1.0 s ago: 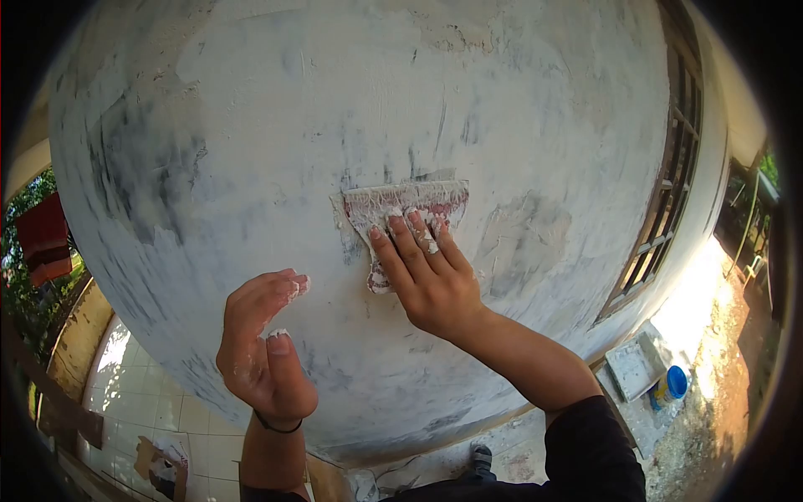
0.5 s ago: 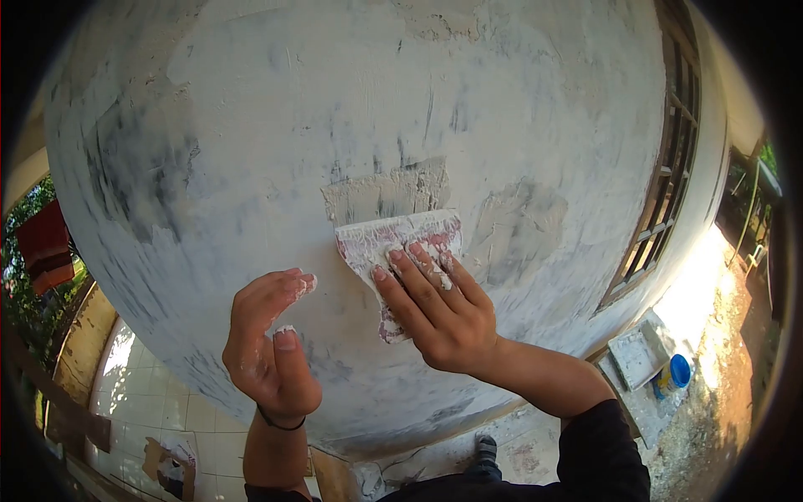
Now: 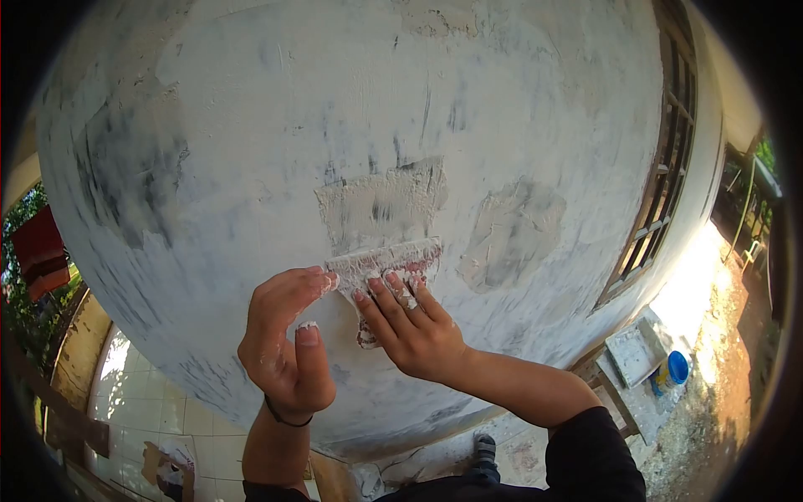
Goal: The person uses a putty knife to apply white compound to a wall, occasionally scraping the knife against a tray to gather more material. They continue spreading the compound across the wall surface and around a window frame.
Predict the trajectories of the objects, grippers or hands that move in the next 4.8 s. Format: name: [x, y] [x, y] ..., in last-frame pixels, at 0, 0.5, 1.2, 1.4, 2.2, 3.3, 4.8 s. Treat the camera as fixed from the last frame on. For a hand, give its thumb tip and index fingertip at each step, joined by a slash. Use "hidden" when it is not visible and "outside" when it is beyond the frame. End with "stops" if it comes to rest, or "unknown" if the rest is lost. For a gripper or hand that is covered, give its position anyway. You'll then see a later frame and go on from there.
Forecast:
red putty knife coated in white compound: [383, 276] [379, 221] [505, 198] [456, 195] [357, 225] [388, 242] [398, 224]
left hand: [308, 327]/[312, 277] [257, 370]/[255, 318] [278, 350]/[283, 293] [258, 343]/[260, 293] [201, 435]/[161, 366] [247, 397]/[232, 339] [272, 387]/[269, 321]
right hand: [380, 326]/[366, 294] [402, 232]/[403, 212] [514, 209]/[517, 190] [462, 230]/[465, 186] [379, 247]/[378, 210] [392, 288]/[376, 255] [428, 217]/[417, 193]

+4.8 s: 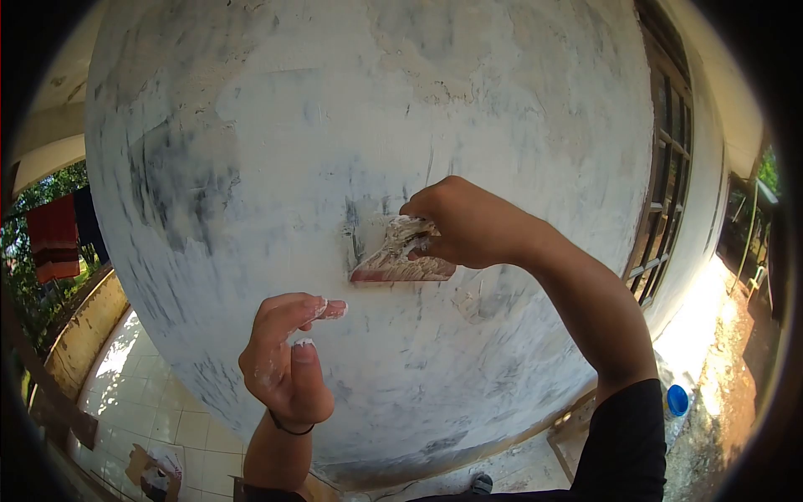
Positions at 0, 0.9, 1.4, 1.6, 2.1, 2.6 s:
red putty knife coated in white compound: [401, 254] [399, 237] [393, 325] [385, 291] [415, 164] [398, 316]
left hand: [304, 346]/[309, 301] [316, 173]/[340, 137] [314, 202]/[332, 168] [313, 207]/[332, 172] [307, 194]/[328, 160] [320, 209]/[338, 174]
right hand: [424, 249]/[417, 230] [399, 277]/[392, 249] [398, 352]/[387, 331] [418, 294]/[403, 287] [446, 179]/[426, 155] [402, 345]/[393, 322]

